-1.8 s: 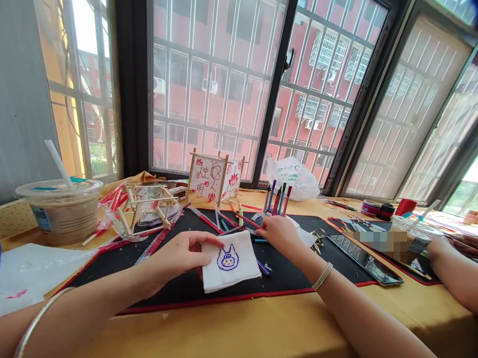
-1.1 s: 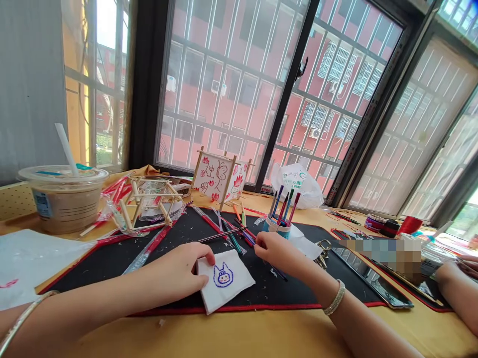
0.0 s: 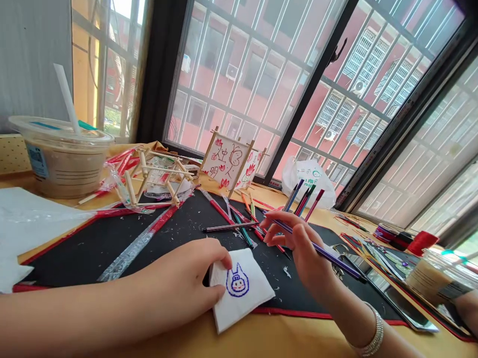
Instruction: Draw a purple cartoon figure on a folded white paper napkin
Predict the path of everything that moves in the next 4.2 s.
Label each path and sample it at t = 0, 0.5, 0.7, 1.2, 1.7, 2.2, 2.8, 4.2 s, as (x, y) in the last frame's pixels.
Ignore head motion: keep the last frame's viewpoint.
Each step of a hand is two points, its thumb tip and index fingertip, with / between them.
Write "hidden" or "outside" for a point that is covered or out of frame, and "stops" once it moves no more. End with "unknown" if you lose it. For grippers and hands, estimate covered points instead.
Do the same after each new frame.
purple marker pen: (317, 250) (298, 273) (296, 276) (310, 283) (307, 282) (304, 279) (300, 277) (297, 272)
left hand: (220, 288)/(227, 272) (220, 303)/(227, 280) (224, 304)/(227, 282) (222, 300)/(226, 284) (228, 298)/(228, 281) (220, 304)/(223, 286) (227, 299)/(228, 281) (219, 301)/(225, 281)
right hand: (293, 224)/(269, 225) (245, 274)/(258, 283) (235, 282)/(263, 295) (239, 283)/(265, 298) (240, 281)/(265, 296) (238, 284)/(265, 297) (237, 285)/(264, 296) (241, 282)/(264, 295)

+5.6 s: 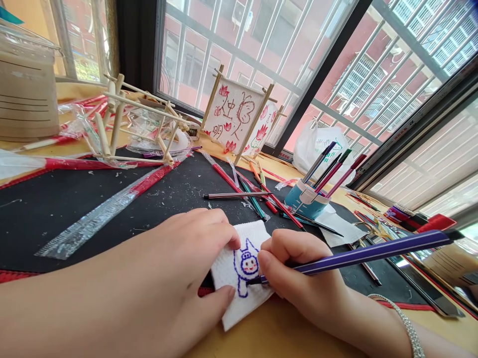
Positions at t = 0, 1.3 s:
folded white paper napkin: (242, 273) (241, 261)
purple marker pen: (357, 256) (334, 236)
left hand: (218, 281)/(231, 248) (233, 268)/(237, 247)
right hand: (258, 257)/(293, 280) (263, 240)/(291, 256)

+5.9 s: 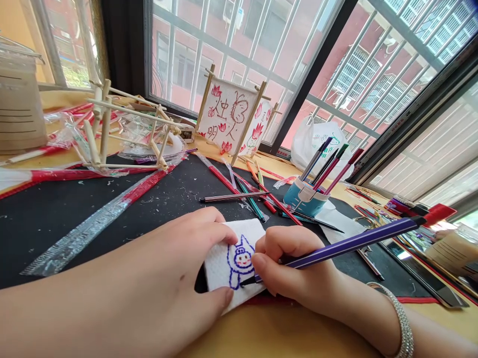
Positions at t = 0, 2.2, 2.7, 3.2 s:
purple marker pen: (338, 249) (349, 237) (341, 234) (353, 238)
left hand: (211, 280)/(227, 251) (207, 280)/(225, 235) unknown
right hand: (248, 260)/(286, 273) (262, 249)/(299, 265) stops

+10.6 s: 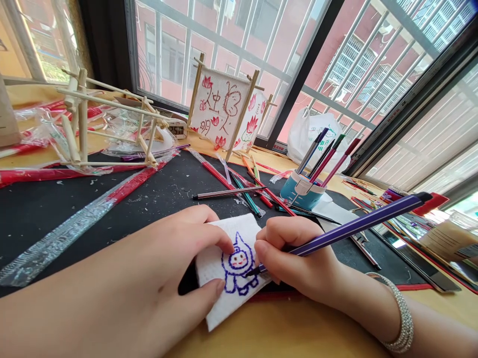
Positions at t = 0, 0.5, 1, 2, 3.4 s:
purple marker pen: (340, 233) (342, 230) (362, 213) (345, 248) (337, 248)
right hand: (251, 248)/(290, 263) (250, 247)/(290, 260) (285, 194)/(302, 221) (237, 257)/(279, 277) (237, 260)/(281, 276)

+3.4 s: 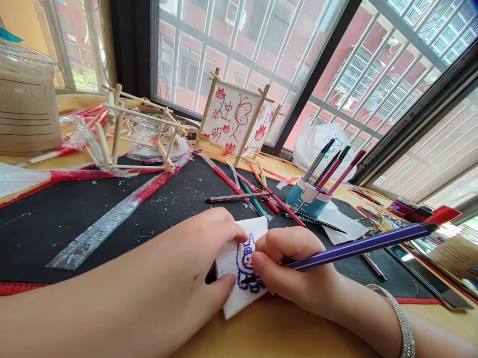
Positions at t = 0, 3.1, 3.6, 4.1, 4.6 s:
folded white paper napkin: (242, 267) (250, 261) (248, 262) (260, 216) (246, 235)
purple marker pen: (344, 253) (371, 216) (391, 267) (379, 237) (314, 225)
left hand: (230, 268)/(245, 259) (223, 262)/(242, 235) (238, 252)/(242, 222) (233, 223)/(260, 203) (228, 220)/(228, 200)
right hand: (250, 259)/(291, 276) (303, 196)/(313, 219) (272, 248)/(314, 281) (315, 179)/(301, 194) (267, 212)/(273, 199)

